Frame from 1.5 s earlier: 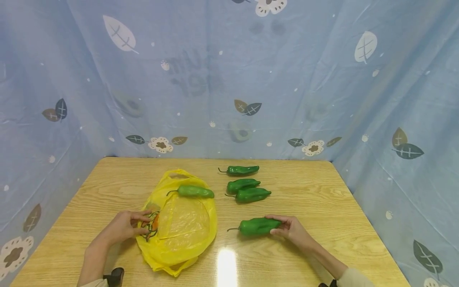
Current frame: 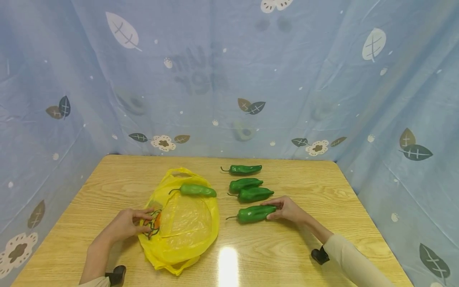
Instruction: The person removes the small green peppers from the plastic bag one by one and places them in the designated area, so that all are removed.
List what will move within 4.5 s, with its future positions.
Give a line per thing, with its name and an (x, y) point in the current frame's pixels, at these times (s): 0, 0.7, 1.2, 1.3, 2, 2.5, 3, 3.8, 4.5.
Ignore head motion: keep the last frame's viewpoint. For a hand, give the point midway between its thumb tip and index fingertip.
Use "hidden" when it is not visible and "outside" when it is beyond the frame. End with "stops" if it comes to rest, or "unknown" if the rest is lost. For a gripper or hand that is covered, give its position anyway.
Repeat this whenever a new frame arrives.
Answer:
right hand: (265, 213) (264, 211) (265, 210) (265, 210) (266, 209) (275, 204) (285, 207) (272, 234) (252, 241)

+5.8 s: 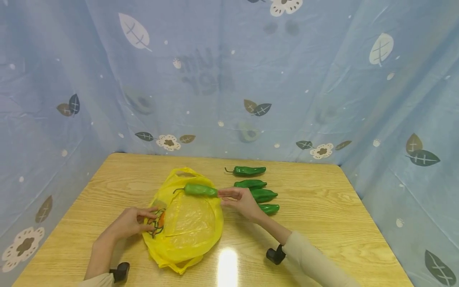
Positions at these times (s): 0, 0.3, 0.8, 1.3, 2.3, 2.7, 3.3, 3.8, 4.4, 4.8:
light green pepper: (201, 190) (201, 190) (200, 190) (199, 190) (201, 185) (205, 182) (218, 188) (235, 197) (256, 221) (267, 232)
right hand: (220, 198) (216, 191) (207, 188) (203, 189) (205, 186) (209, 183) (224, 189) (240, 199) (262, 221) (273, 234)

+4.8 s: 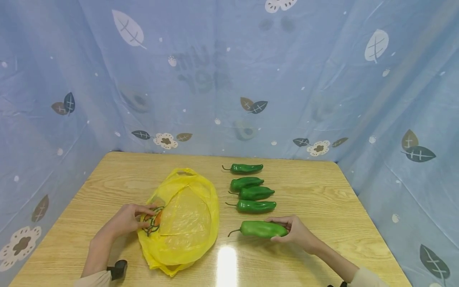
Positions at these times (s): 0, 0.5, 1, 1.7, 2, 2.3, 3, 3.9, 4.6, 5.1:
light green pepper: (263, 230) (265, 243) (267, 238) (265, 228) (264, 225) stops
left hand: (154, 222) (154, 223) (154, 224) (154, 225) (153, 225) (153, 225) (154, 224) (154, 223) (173, 184) (189, 189)
right hand: (270, 231) (272, 244) (273, 239) (270, 229) (270, 226) (269, 225) (269, 224) (280, 215) (316, 181) (310, 178)

